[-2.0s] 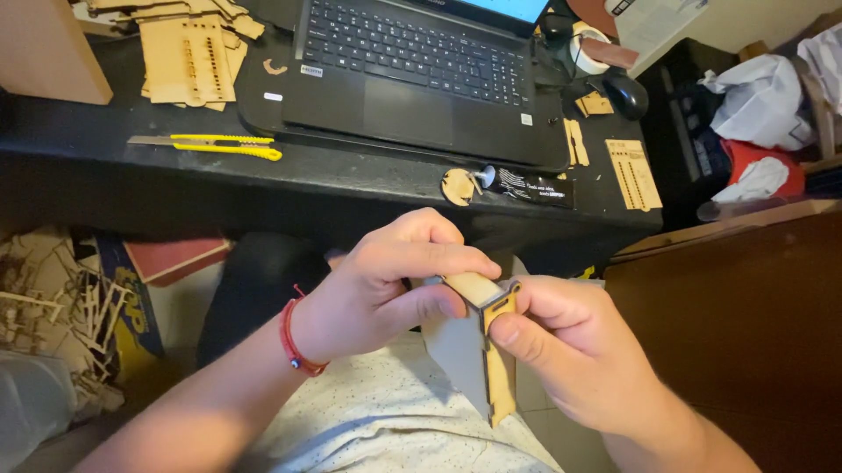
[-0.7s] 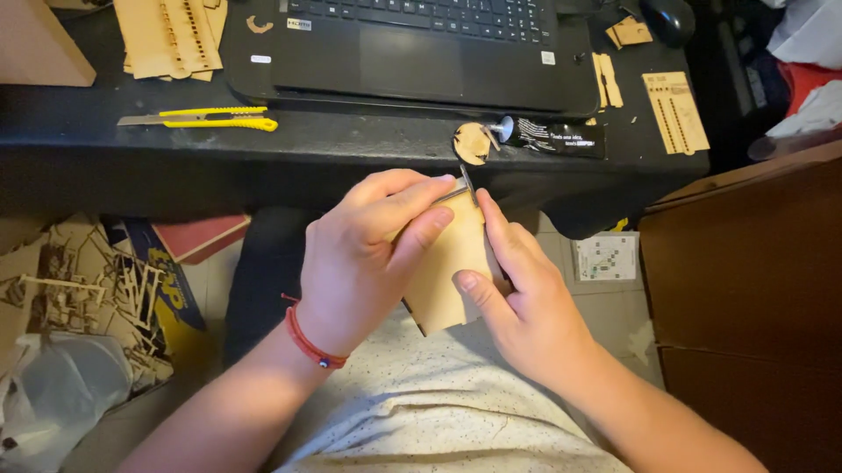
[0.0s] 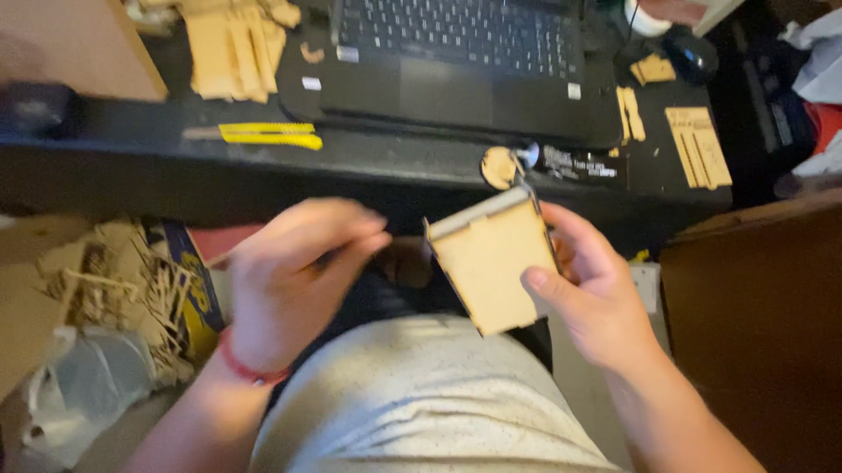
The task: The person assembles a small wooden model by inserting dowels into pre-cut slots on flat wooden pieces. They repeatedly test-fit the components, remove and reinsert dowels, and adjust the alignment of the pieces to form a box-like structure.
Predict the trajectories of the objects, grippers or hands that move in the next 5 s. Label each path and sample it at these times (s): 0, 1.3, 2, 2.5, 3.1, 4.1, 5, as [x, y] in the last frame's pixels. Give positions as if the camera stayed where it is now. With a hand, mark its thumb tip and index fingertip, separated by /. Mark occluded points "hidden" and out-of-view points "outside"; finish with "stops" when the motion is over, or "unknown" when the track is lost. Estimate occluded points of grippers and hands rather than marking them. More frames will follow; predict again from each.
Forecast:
open wooden box: [495, 263] [443, 340] [445, 323] [472, 280] [474, 279] [488, 255] [500, 252]
left hand: [383, 247]/[374, 220] [395, 315]/[416, 301] [414, 346]/[414, 319] [387, 264]/[408, 277] [415, 224]/[427, 263] [443, 258]/[445, 203] [449, 268]/[465, 206]
right hand: [532, 277]/[539, 212] [462, 328]/[451, 304] [476, 332]/[457, 277] [517, 251]/[507, 224] [505, 255]/[530, 202] [528, 237]/[551, 186] [539, 225]/[557, 182]

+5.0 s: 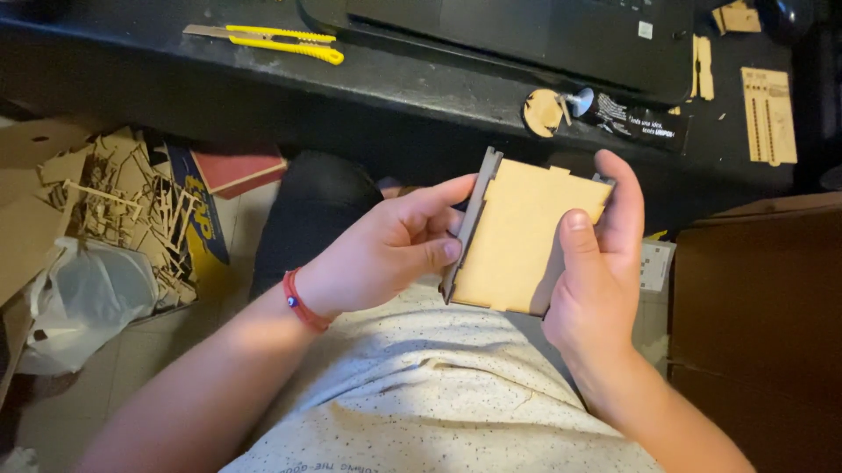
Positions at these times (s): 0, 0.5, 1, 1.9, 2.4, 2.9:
open wooden box: [524, 236] [536, 228] [540, 222] [579, 208] [581, 270] [554, 255]
left hand: [462, 247]/[490, 176] [466, 242]/[489, 173] [459, 258]/[470, 240] [475, 253]/[479, 219] [485, 332]/[446, 136] [464, 321]/[436, 136]
right hand: [577, 213]/[604, 161] [587, 213]/[619, 163] [582, 204]/[621, 149] [678, 222]/[696, 121] [601, 257]/[660, 147] [558, 301]/[667, 146]

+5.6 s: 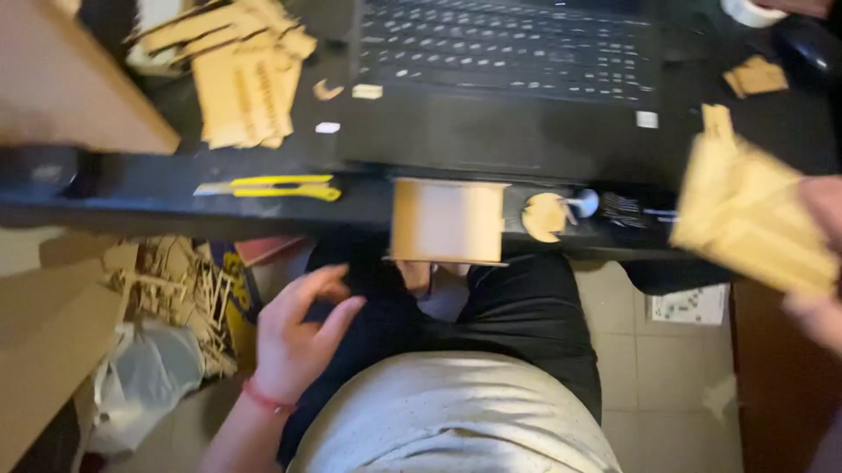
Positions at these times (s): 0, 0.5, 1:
left hand: [357, 302]/[345, 272] [375, 304]/[346, 267] [371, 289]/[356, 278]

